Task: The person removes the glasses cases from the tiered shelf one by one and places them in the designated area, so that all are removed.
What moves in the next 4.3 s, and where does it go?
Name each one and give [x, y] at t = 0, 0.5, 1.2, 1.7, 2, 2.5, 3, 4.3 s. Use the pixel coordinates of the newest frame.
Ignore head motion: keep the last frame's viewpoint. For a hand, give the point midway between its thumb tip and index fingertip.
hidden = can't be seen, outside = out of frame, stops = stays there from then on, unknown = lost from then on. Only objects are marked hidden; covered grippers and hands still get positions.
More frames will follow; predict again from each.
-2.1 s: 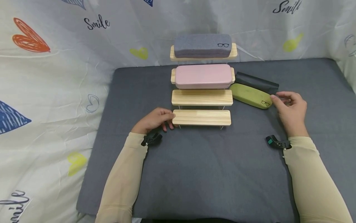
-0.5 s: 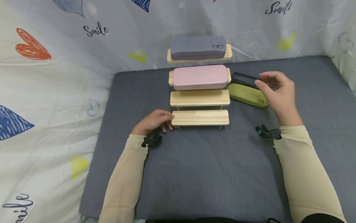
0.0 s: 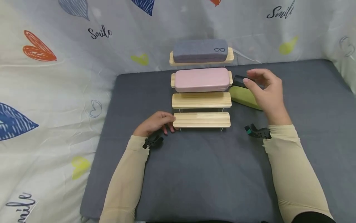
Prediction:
right hand: [245, 76] [235, 77] [225, 79] [221, 79] [220, 77] [219, 80] [219, 82] [220, 83]

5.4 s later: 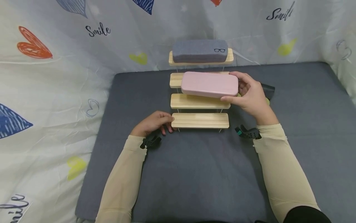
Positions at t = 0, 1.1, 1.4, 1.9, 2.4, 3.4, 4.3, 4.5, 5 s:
pink glasses case: [210, 84] [212, 85] [214, 87] [220, 87] [224, 90] [236, 96] [244, 105] [248, 106] [261, 106]
right hand: [224, 85] [227, 85] [229, 87] [235, 89] [240, 92] [251, 101] [259, 110] [263, 110] [277, 113]

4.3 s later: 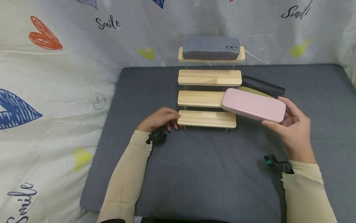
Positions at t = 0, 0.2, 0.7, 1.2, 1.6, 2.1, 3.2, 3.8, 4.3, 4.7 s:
pink glasses case: [254, 105] [258, 106] [271, 107] [272, 110] [264, 113] [260, 115] [256, 113] [256, 111] stops
right hand: [269, 111] [273, 111] [287, 115] [287, 117] [278, 118] [274, 118] [270, 117] [273, 115] stops

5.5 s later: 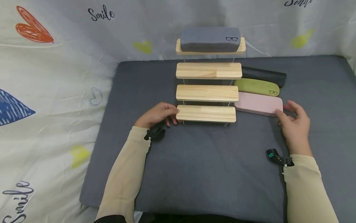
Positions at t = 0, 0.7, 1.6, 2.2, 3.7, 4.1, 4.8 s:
right hand: [283, 106] [284, 106] [277, 97] [269, 82] [247, 48] [243, 45] [234, 39]

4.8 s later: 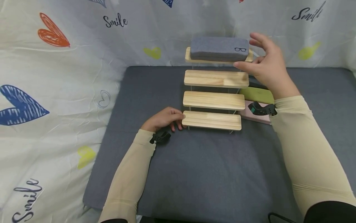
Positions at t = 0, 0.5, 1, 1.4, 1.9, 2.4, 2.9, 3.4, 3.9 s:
gray glasses case: [219, 49] [219, 49] [219, 49] [222, 51] [226, 53] [229, 56] [232, 62] [240, 68] [242, 81]
right hand: [242, 48] [239, 47] [237, 49] [241, 53] [244, 58] [246, 63] [250, 70] [259, 76] [261, 86]

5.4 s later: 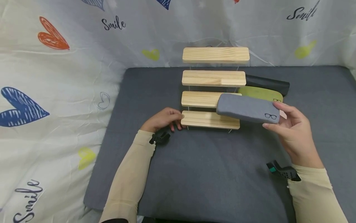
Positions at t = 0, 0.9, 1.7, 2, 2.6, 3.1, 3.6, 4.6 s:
gray glasses case: [248, 108] [260, 121] [271, 128] [274, 128] [273, 128] [268, 129] [264, 128] [261, 126]
right hand: [268, 114] [281, 127] [291, 134] [294, 133] [291, 133] [286, 134] [280, 133] [277, 132]

